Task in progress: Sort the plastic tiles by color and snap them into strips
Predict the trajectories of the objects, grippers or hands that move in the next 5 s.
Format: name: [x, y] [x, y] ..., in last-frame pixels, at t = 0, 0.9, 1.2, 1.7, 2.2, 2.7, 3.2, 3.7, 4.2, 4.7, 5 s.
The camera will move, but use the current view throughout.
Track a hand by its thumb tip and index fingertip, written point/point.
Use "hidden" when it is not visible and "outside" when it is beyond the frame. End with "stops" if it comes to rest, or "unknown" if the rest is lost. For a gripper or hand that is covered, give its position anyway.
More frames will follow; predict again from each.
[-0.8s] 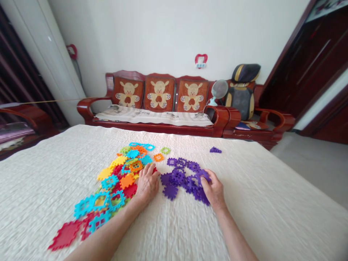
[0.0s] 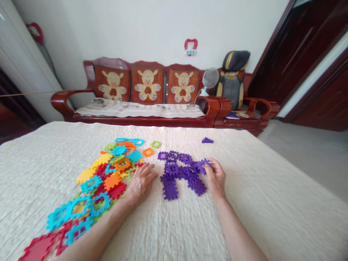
purple window tile: [206, 163] [214, 165] [215, 165] [217, 167] [219, 167] [220, 166] [211, 142] stops
right hand: [206, 164]/[207, 158] [214, 168]/[217, 162] [218, 170]/[217, 161] [216, 168]/[217, 162] [218, 169]/[221, 161] [217, 165]/[223, 159] [210, 144]/[213, 139] stops

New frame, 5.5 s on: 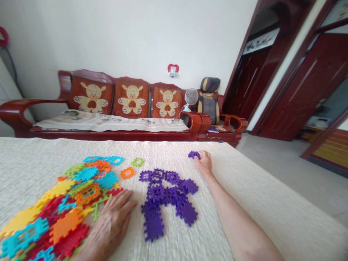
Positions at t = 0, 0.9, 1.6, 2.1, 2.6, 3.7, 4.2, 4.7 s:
solid purple tile: [189, 186] [190, 185] [197, 158] [197, 157] [197, 157] [197, 158] hidden hidden
purple window tile: [172, 177] [172, 177] [172, 177] [172, 177] [172, 177] [172, 177] [199, 156] [199, 157]
right hand: [196, 157]/[198, 151] [199, 191]/[191, 178] [197, 161]/[200, 154] [197, 161]/[200, 154] [196, 161]/[199, 154] [176, 186]/[172, 176] [196, 157]/[201, 154] [196, 158]/[203, 157]

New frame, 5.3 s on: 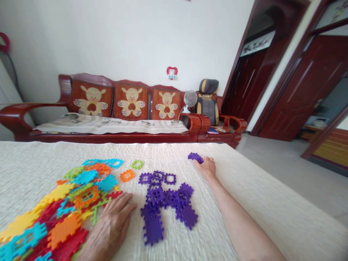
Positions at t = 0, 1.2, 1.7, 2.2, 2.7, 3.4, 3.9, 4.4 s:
purple open frame tile: [170, 178] [178, 170] [178, 170] [178, 170] [192, 158] [199, 162] stops
right hand: [196, 160]/[203, 160] [180, 168]/[174, 168] [177, 177]/[176, 165] [177, 175]/[175, 167] [190, 163]/[191, 154] [199, 165]/[202, 157] [198, 165]/[201, 157] [179, 167]/[175, 163]

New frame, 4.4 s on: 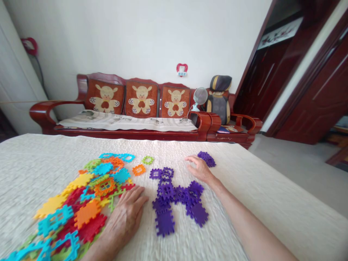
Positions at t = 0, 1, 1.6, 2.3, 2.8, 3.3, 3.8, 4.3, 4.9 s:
purple cutout tile: [167, 173] [186, 168] [210, 161] [211, 162] stops
purple window tile: [156, 173] [156, 173] [156, 173] [156, 173] [156, 173] [155, 171] [200, 179] [211, 183] [211, 184]
right hand: [189, 165]/[185, 160] [185, 169]/[187, 158] [206, 163]/[211, 155] [209, 166]/[212, 157] [196, 164]/[193, 159] [157, 174]/[153, 171] [200, 182]/[201, 171] [216, 183]/[215, 173] [215, 190]/[207, 179]

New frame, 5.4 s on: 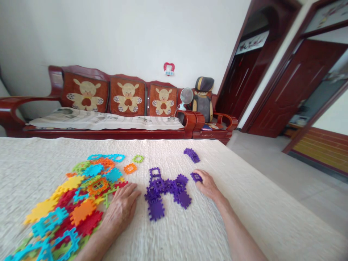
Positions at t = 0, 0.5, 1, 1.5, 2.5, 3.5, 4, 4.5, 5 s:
purple window tile: [196, 177] [198, 176] [197, 159] stops
left hand: [133, 198]/[141, 193] [133, 197]/[141, 192] [133, 198]/[141, 193] [133, 198]/[141, 193] [133, 197]/[141, 193] [133, 189]/[140, 187] [138, 189]/[145, 184] stops
right hand: [199, 181]/[192, 172] [198, 179]/[196, 170] [195, 161]/[199, 156] [195, 162]/[199, 157] [195, 162]/[200, 156] [198, 185]/[198, 177] [199, 186]/[197, 178] [199, 186]/[196, 180] [190, 177]/[188, 174]

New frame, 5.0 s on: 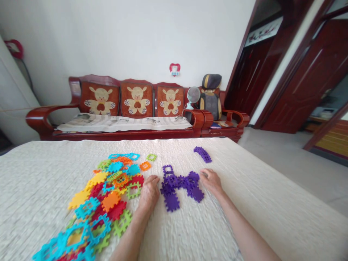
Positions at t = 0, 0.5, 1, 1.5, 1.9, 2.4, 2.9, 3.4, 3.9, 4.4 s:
purple open frame tile: [190, 183] [191, 181] [190, 177] [192, 170] [204, 170] [206, 173] [204, 175] [204, 176] [206, 177] [206, 169]
right hand: [202, 174]/[200, 172] [198, 175]/[195, 171] [192, 182]/[189, 181] [195, 174]/[192, 173] [209, 168]/[205, 165] [209, 177]/[206, 169] [210, 173]/[210, 163] [209, 182]/[198, 172] [209, 181]/[201, 169] [207, 174]/[206, 163]

